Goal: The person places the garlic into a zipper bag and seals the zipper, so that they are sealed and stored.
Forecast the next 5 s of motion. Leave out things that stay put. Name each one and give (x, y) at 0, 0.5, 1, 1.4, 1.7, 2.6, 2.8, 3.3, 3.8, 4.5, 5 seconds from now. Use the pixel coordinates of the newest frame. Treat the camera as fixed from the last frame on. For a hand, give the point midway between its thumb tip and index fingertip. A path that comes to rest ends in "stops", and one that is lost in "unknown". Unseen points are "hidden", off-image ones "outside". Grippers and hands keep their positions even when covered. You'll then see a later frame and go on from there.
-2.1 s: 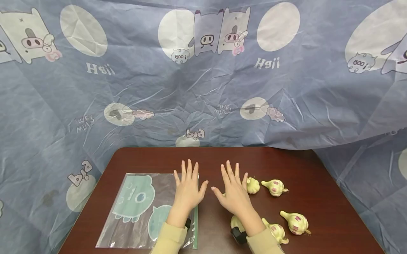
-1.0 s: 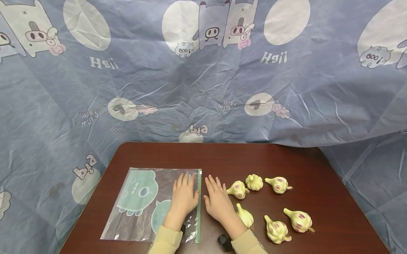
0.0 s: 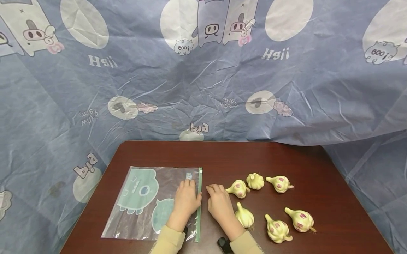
clear zipper bag with green cartoon print: (157, 203) (157, 203) (157, 203) (156, 203) (156, 202) (158, 197) stops
left hand: (202, 189) (205, 194) (203, 195) (196, 197) (194, 195) (188, 188) (190, 187) (190, 195) (190, 199) (198, 205) (199, 206)
right hand: (214, 192) (212, 197) (212, 199) (206, 199) (202, 199) (200, 205) (200, 205) (199, 203) (201, 203) (203, 201) (204, 201)

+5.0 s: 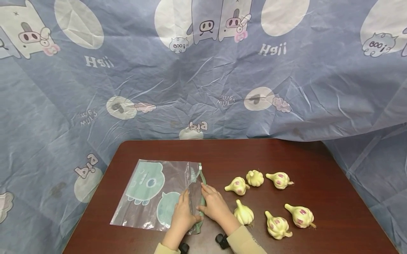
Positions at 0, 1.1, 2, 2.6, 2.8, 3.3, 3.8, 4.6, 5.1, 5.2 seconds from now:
left hand: (199, 204) (193, 199) (190, 202) (194, 205) (199, 204) (190, 205) stops
right hand: (204, 199) (203, 198) (203, 198) (202, 198) (201, 200) (203, 200) (203, 199) (210, 194) (258, 195) (262, 197)

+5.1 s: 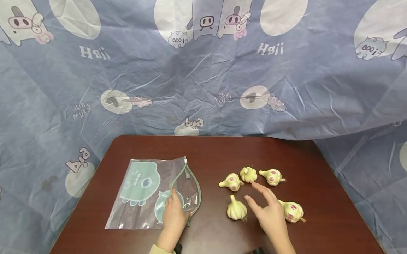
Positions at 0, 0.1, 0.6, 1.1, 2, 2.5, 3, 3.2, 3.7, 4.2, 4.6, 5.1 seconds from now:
pale garlic bulb: (237, 210) (237, 210) (237, 210) (237, 210) (234, 202) (211, 192) (193, 189) (191, 190) (190, 187) (182, 181) (179, 177) (181, 175)
right hand: (252, 190) (256, 193) (247, 204) (242, 208) (238, 202) (214, 192) (196, 190) (194, 190) (193, 188) (185, 183) (185, 179) (188, 179)

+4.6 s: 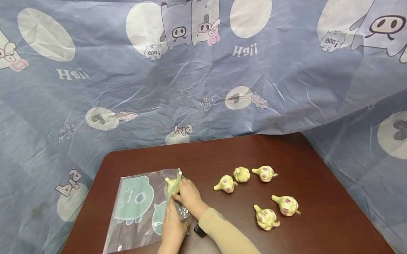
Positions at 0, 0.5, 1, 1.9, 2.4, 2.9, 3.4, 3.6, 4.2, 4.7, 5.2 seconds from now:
garlic bulb with purple marks: (266, 218) (266, 218) (266, 218) (266, 216) (265, 216) (266, 216) (257, 204) (245, 195) (197, 186) (184, 195) (183, 196)
right hand: (180, 187) (182, 187) (214, 179) (269, 212) (268, 214) (268, 215) (259, 202) (247, 194) (199, 185) (187, 194) (185, 196)

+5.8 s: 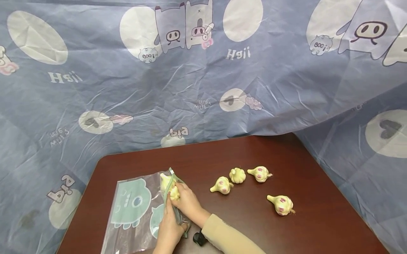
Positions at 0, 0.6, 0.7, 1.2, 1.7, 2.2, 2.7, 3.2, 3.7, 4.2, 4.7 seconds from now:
garlic bulb with purple marks: (282, 205) (282, 205) (282, 205) (282, 205) (282, 204) (282, 204) (281, 202) (245, 185) (198, 193) (192, 200) (184, 204)
right hand: (177, 192) (201, 187) (217, 185) (283, 194) (289, 203) (288, 204) (286, 201) (249, 184) (201, 192) (195, 199) (187, 203)

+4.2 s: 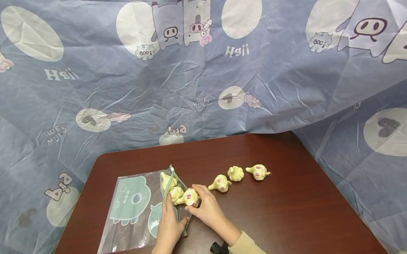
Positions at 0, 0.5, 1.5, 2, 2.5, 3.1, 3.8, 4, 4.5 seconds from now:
garlic bulb with purple marks: (190, 198) (181, 202) (176, 201) (177, 201) (178, 201) (173, 196) stops
left hand: (183, 207) (183, 208) (180, 205) (173, 202) (167, 200) (173, 196) stops
right hand: (193, 197) (185, 201) (179, 201) (180, 201) (180, 201) (175, 198) (198, 184) (216, 180) (221, 183)

